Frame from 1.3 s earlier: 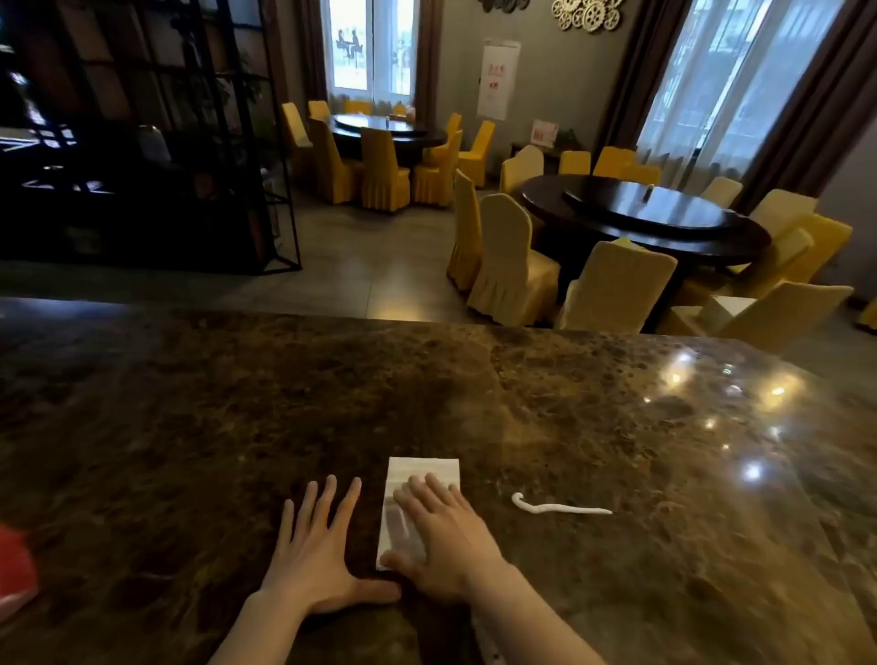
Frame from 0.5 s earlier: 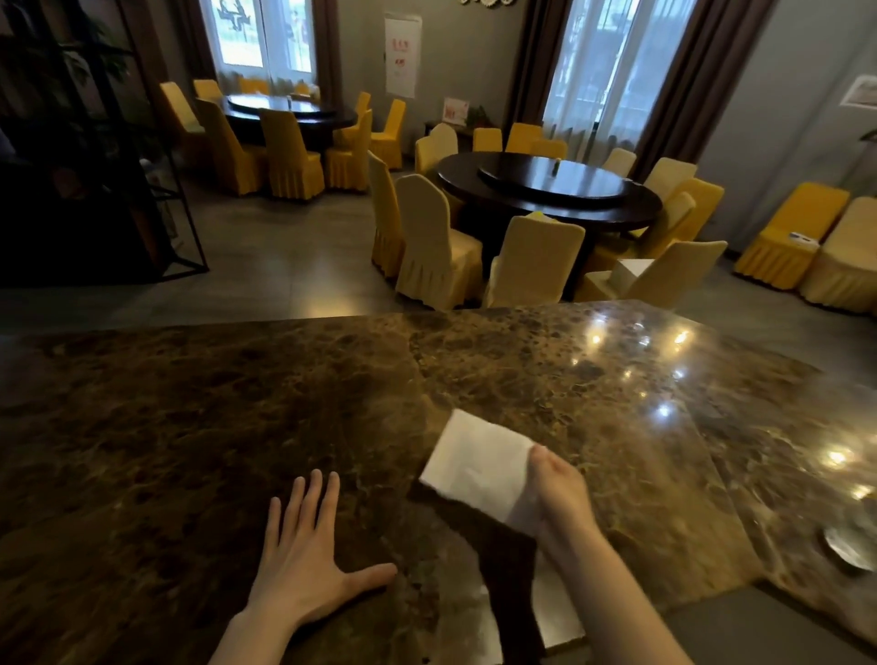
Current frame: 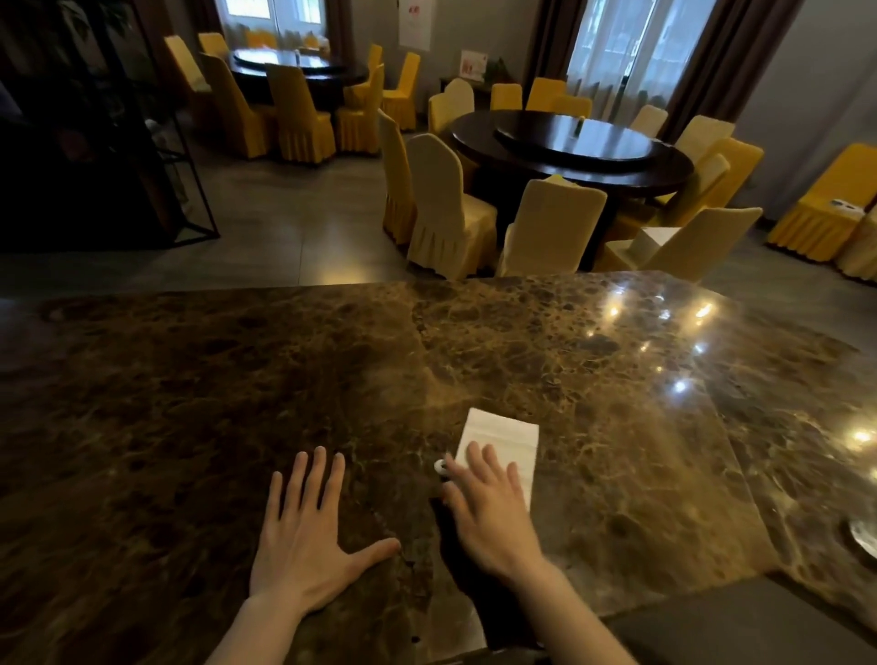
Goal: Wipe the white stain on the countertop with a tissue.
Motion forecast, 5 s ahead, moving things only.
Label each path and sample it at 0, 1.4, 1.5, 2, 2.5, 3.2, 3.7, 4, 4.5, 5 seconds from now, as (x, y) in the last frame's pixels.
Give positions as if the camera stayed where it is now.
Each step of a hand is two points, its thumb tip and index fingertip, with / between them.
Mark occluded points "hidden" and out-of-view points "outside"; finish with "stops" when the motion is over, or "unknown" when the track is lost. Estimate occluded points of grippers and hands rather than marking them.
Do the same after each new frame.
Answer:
white tissue: (500, 447) (484, 455) (519, 449) (560, 433) (568, 438) (531, 466) (542, 422) (574, 426) (563, 432) (556, 438)
right hand: (450, 480)/(447, 452) (474, 480)/(477, 446) (511, 473)/(509, 447) (575, 463)/(560, 442) (582, 482)/(567, 430) (549, 493)/(540, 490) (542, 461)/(527, 428) (585, 453)/(569, 441) (566, 446)/(563, 441) (564, 451)/(555, 446)

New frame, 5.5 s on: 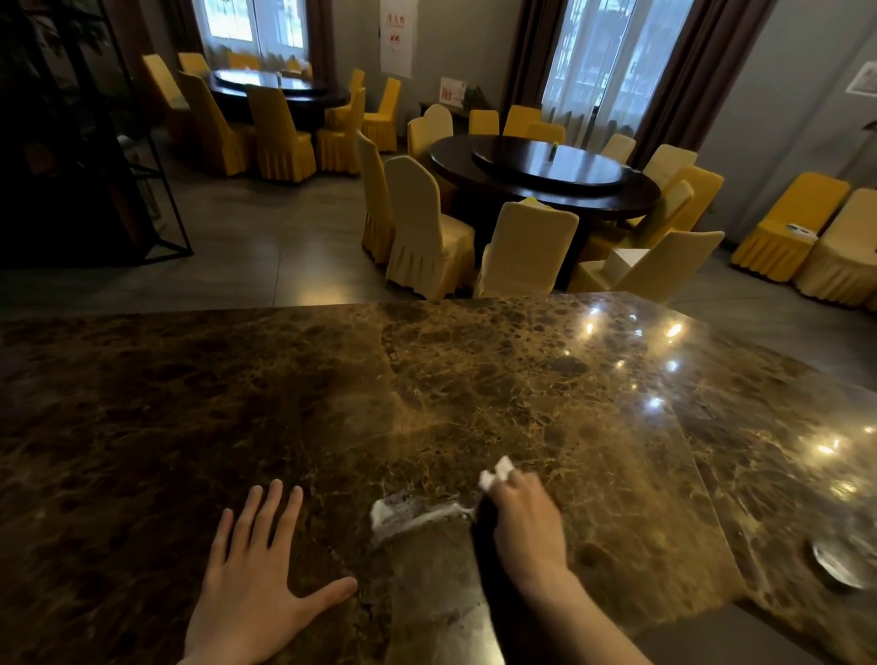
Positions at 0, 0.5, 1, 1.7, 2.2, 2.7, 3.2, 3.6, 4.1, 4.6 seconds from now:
white tissue: (496, 474) (468, 496) (466, 497) (509, 454) (510, 467) (493, 487) (504, 476) (465, 480) (421, 478) (382, 513)
right hand: (488, 498)/(482, 488) (467, 522)/(463, 524) (467, 520)/(463, 518) (517, 475)/(506, 470) (523, 473)/(518, 470) (497, 507)/(493, 512) (503, 484)/(501, 487) (475, 507)/(461, 494) (415, 505)/(412, 495) (374, 560)/(372, 547)

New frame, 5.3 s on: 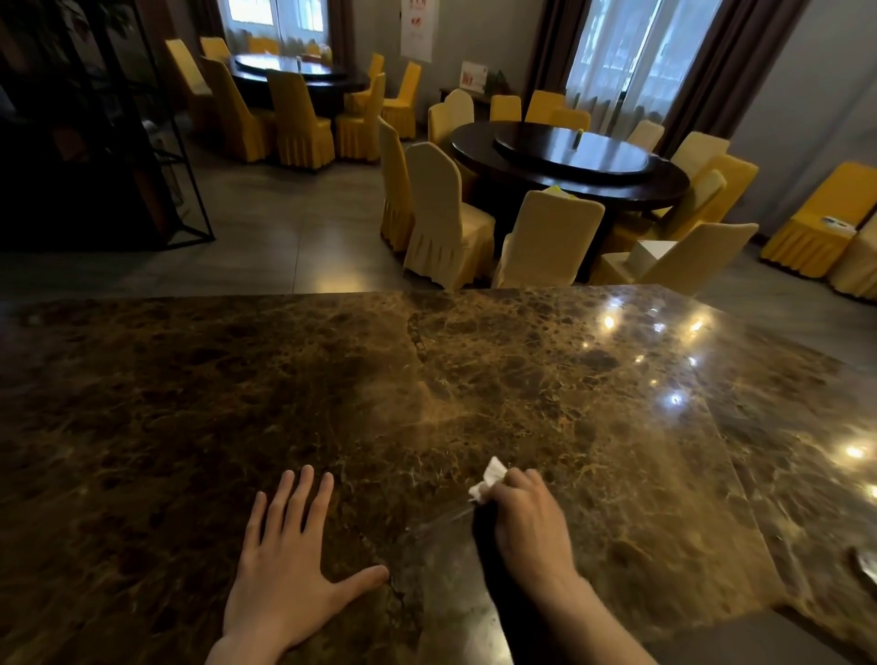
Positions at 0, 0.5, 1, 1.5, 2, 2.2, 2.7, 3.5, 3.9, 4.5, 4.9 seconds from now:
white tissue: (488, 480) (546, 462) (530, 462) (549, 464) (556, 469) (452, 496) (504, 464) (458, 474) (409, 499) (418, 515) (497, 461)
right hand: (477, 501)/(474, 504) (544, 461)/(547, 451) (539, 478)/(525, 467) (557, 491)/(546, 474) (556, 490)/(546, 489) (449, 527)/(442, 536) (503, 486)/(491, 489) (459, 493)/(456, 507) (410, 535)/(401, 542) (424, 538)/(427, 549) (497, 499)/(484, 496)

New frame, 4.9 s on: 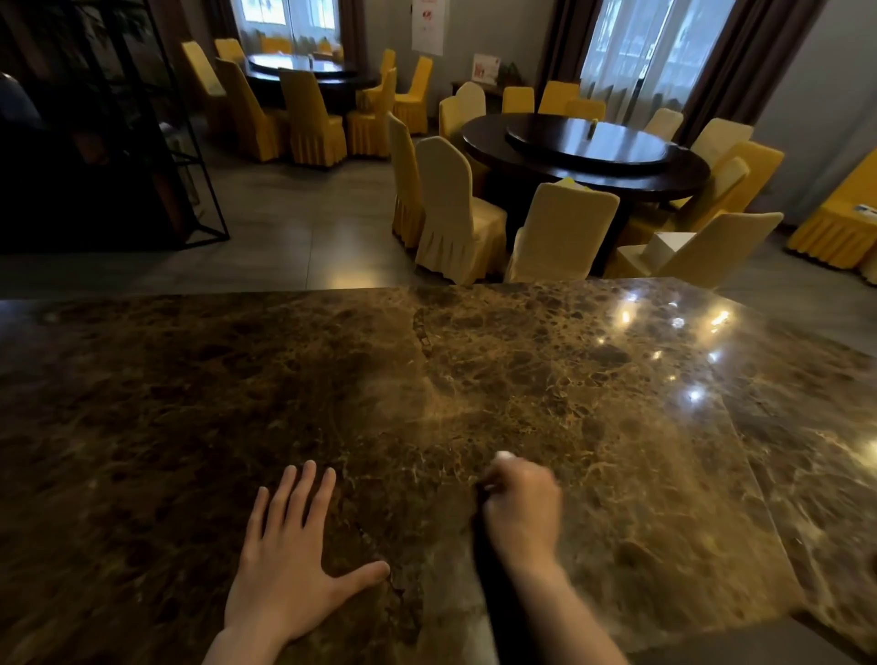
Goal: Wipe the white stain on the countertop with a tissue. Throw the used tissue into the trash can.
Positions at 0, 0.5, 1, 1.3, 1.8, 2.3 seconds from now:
white tissue: (500, 459) (462, 463) (527, 470) (516, 481) (426, 568) (495, 662)
right hand: (500, 498)/(486, 495) (470, 484)/(454, 481) (523, 488)/(514, 486) (518, 505)/(510, 508) (438, 570)/(425, 570) outside/(505, 646)

